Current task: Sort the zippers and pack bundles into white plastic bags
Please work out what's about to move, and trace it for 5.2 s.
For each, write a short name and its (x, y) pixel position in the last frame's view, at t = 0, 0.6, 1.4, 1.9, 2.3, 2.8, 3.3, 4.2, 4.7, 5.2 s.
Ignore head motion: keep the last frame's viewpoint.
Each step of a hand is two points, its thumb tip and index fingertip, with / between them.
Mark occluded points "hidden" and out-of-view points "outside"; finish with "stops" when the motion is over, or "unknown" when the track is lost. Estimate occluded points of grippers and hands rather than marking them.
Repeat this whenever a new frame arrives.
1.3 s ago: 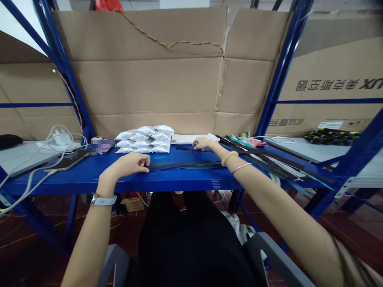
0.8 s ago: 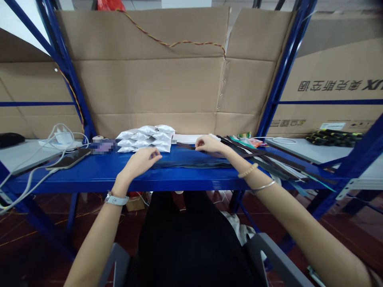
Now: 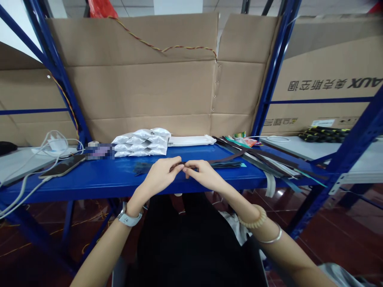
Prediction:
dark brown zipper: (184, 164) (182, 157) (172, 157) (189, 164) (186, 166) (186, 165) (183, 146) (185, 165) (187, 168) hidden
bundle of dark blue zippers: (218, 165) (218, 165) (218, 165) (218, 165) (218, 165) (218, 165) (218, 165) (185, 167) (187, 169) (180, 165)
left hand: (182, 166)/(176, 172) (166, 154)/(158, 163) (126, 148)/(122, 145) (189, 168)/(186, 171) (185, 167)/(184, 173) (178, 165)/(177, 168) (135, 151)/(132, 156) (165, 167)/(169, 159) (177, 174)/(183, 166) (168, 169)/(177, 157)
right hand: (185, 169)/(186, 176) (198, 159)/(202, 167) (216, 155)/(220, 161) (192, 159)/(196, 173) (188, 164)/(196, 171) (193, 162)/(200, 159) (235, 142)/(245, 137) (203, 167)/(197, 155) (203, 169)/(197, 168) (191, 170)/(185, 167)

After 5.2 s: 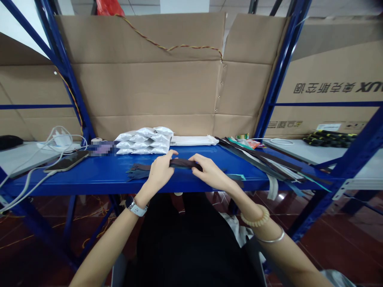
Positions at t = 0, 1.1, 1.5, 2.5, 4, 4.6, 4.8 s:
bundle of dark blue zippers: (183, 163) (167, 166) (184, 139) (211, 130) (198, 163) (194, 172) (191, 174)
white plastic bag: hidden hidden hidden (197, 135) (141, 142) (149, 142) (142, 141)
left hand: (170, 168)/(180, 156) (164, 152)/(163, 154) (158, 147)/(155, 136) (163, 152)/(162, 146) (141, 138)/(139, 135) (149, 138)/(159, 133) (140, 138)/(150, 130)
right hand: (193, 169)/(187, 166) (175, 181)/(181, 191) (184, 147)/(187, 145) (212, 138)/(215, 136) (196, 179)/(202, 179) (189, 188)/(193, 182) (186, 192)/(188, 182)

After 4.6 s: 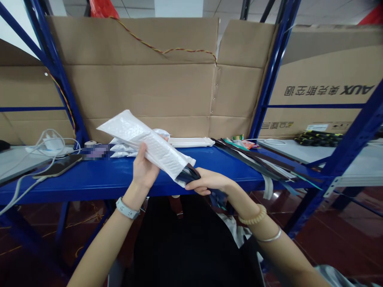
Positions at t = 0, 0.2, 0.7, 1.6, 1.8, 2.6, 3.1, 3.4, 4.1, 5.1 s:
bundle of dark blue zippers: (193, 175) (190, 177) (197, 181) (180, 163) (178, 163) (191, 172) (191, 170) (193, 173) hidden hidden
white plastic bag: (147, 145) (139, 144) (155, 141) (127, 146) (127, 150) (151, 157) (154, 158) (157, 160) (161, 161) (155, 148)
left hand: (147, 141)/(156, 136) (137, 141)/(147, 133) (174, 155)/(180, 147) (151, 145)/(152, 142) (148, 146)/(149, 143) (173, 157)/(174, 156) (173, 157)/(173, 156) (177, 159)/(177, 157) (185, 161)/(184, 159) (191, 167)/(190, 166)
right hand: (187, 191)/(192, 185) (184, 195)/(186, 185) (183, 189)/(187, 184) (181, 173)/(184, 159) (181, 173)/(182, 159) (182, 173)/(180, 171) (184, 171)/(184, 174) (186, 173)/(184, 176) (190, 169)/(188, 175) (190, 161)/(188, 172)

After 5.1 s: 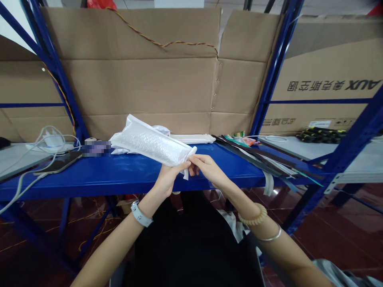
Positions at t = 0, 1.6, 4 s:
white plastic bag: (153, 144) (105, 127) (125, 128)
left hand: (190, 163)/(189, 163) (120, 137)/(101, 120) (168, 151)/(173, 152)
right hand: (189, 158)/(188, 169) (117, 129)/(100, 121) (205, 128)/(203, 131)

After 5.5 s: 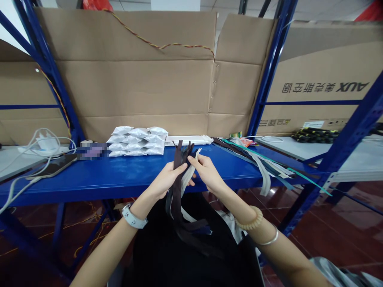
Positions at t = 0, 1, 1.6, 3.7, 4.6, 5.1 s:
bunch of brown and grey zippers: (180, 183) (178, 181) (178, 182) (164, 187) (185, 195) (170, 189)
bunch of white, black and teal zippers: hidden hidden hidden hidden (215, 198) (221, 215)
left hand: (190, 165)/(195, 168) (189, 163)/(193, 167) (190, 160)/(196, 173) (167, 151)/(170, 153) (181, 159)/(187, 159) (169, 150)/(172, 150)
right hand: (189, 156)/(191, 167) (195, 150)/(199, 164) (194, 154)/(200, 160) unknown

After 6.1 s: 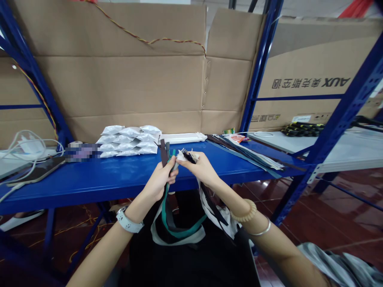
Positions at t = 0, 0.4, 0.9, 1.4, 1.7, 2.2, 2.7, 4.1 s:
bunch of brown and grey zippers: (166, 183) (170, 182) (189, 165) (239, 151) (222, 154) (220, 105) (275, 88) (217, 151)
left hand: (178, 157)/(178, 168) (178, 155)/(182, 172) (205, 166)/(199, 154) (229, 174)/(215, 182) (200, 177)/(189, 180) (173, 166)/(166, 169) (139, 150)/(140, 154) (150, 156)/(150, 160)
right hand: (178, 161)/(183, 165) (177, 159)/(181, 167) (189, 148)/(190, 151) (248, 104)/(248, 114) (233, 122)/(234, 123) (278, 37)/(280, 56) outside/(281, 8) unknown

